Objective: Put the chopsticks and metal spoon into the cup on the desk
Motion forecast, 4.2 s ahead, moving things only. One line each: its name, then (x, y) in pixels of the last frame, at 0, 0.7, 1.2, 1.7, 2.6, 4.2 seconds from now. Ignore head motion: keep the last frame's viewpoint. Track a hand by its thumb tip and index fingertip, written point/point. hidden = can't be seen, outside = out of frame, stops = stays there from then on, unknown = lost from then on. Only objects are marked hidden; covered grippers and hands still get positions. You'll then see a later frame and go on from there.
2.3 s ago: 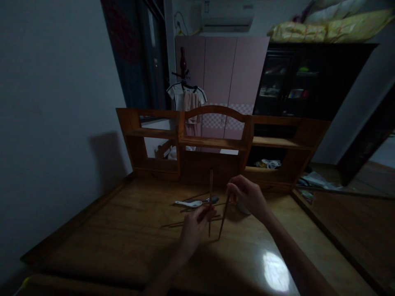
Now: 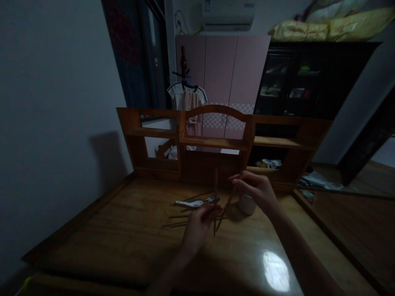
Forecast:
first pair of wooden chopsticks: (215, 202) (229, 220) (229, 223) (235, 222) (207, 236) (209, 236)
left hand: (219, 211)/(221, 207) (229, 232)/(232, 224) (229, 232)/(232, 227) (225, 234)/(228, 231) (192, 221)/(192, 216) (194, 221)/(194, 217)
right hand: (235, 183)/(236, 186) (233, 204)/(233, 206) (235, 203)/(232, 203) (254, 207)/(250, 204) (238, 227)/(236, 228) (239, 227)/(238, 227)

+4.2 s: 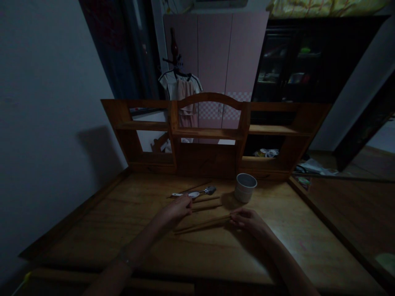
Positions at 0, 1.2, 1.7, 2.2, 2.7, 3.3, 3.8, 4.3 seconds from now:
first pair of wooden chopsticks: (205, 225) (205, 225) (204, 224) (213, 214) (218, 198) (215, 196) stops
second pair of wooden chopsticks: (195, 208) (195, 203) (199, 197) (207, 186) (212, 196) (207, 197) (203, 197) (204, 201)
left hand: (190, 212)/(190, 207) (195, 201)/(200, 199) unknown
right hand: (234, 215)/(233, 215) (234, 216)/(233, 215) (234, 215)/(233, 214) (239, 203)/(236, 201) (226, 186)/(227, 184) (216, 183)/(217, 184) (212, 183)/(213, 180) (214, 177)/(212, 173)

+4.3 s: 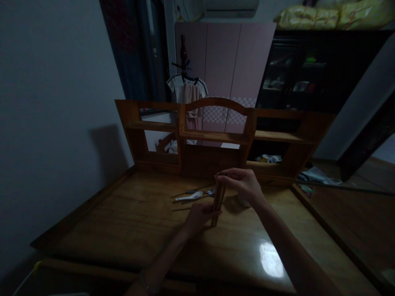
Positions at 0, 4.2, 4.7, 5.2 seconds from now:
first pair of wooden chopsticks: (220, 200) (250, 171) stops
second pair of wooden chopsticks: (216, 200) (201, 209) (194, 205) (200, 209)
left hand: (220, 213)/(221, 211) (192, 208)/(199, 207) (199, 216)/(197, 211) (207, 219)/(208, 218)
right hand: (221, 179)/(219, 175) (276, 148)/(270, 152) unknown

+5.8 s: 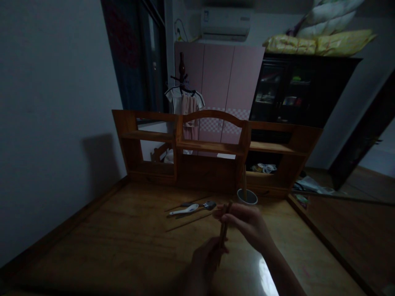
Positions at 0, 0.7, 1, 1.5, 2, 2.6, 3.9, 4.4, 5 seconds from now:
second pair of wooden chopsticks: (223, 233) (224, 236) (227, 235) (225, 233) (224, 228) (227, 235) (233, 243) (236, 243) (275, 179)
left hand: (224, 247)/(227, 242) (225, 256)/(227, 254) (223, 262)/(226, 257) (224, 260)/(225, 258) (222, 257)/(225, 252) (222, 261)/(224, 262) (224, 263)/(227, 260) stops
right hand: (226, 219)/(220, 206) (226, 226)/(224, 228) (228, 227)/(226, 228) (228, 216)/(225, 217) (224, 211)/(223, 210) (233, 225)/(227, 225) (238, 241)/(235, 240) (243, 241)/(237, 236) (287, 171)/(284, 169)

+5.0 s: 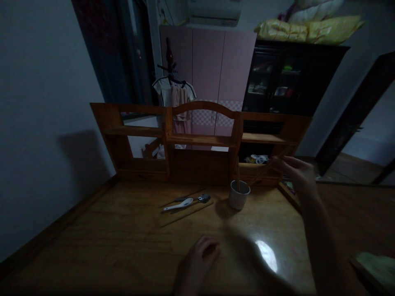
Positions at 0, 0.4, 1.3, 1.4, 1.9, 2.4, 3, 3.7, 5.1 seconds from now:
first pair of wooden chopsticks: (238, 175) (238, 175) (238, 175) (238, 175) (240, 173) (244, 175) (261, 164) (281, 174) (231, 221)
second pair of wooden chopsticks: (267, 169) (255, 171) (276, 169) (283, 172) (257, 220) (257, 224) (256, 224) (254, 224) (245, 237)
left hand: (219, 250)/(221, 247) (183, 226)/(186, 217) (174, 221)/(180, 216) (179, 216)/(184, 213) (237, 164)/(232, 165) (247, 161)/(243, 162) (262, 163)/(261, 159) (271, 178)/(284, 171) (225, 172)/(225, 175)
right hand: (278, 161)/(275, 158) (261, 165)/(260, 162) (292, 160)/(288, 157) (297, 165)/(292, 162) (265, 198)/(261, 197) (263, 200)/(258, 199) (263, 200)/(259, 199) (262, 201)/(257, 201) (237, 194)/(234, 197)

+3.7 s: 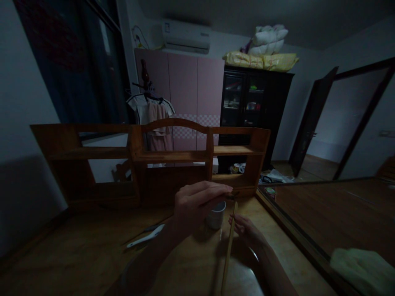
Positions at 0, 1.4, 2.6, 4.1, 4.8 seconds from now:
first pair of wooden chopsticks: (226, 197) (191, 255) (190, 266) (217, 188) (214, 193)
second pair of wooden chopsticks: (230, 245) (207, 272) (210, 278) (275, 209) (257, 185)
left hand: (224, 199)/(232, 192) (188, 194)/(192, 196) (188, 196)/(190, 197) (218, 169)/(216, 170) (216, 177)/(212, 177)
right hand: (236, 216)/(232, 217) (199, 219)/(200, 221) (202, 228)/(198, 232) (286, 186)/(282, 185) (265, 172)/(266, 174)

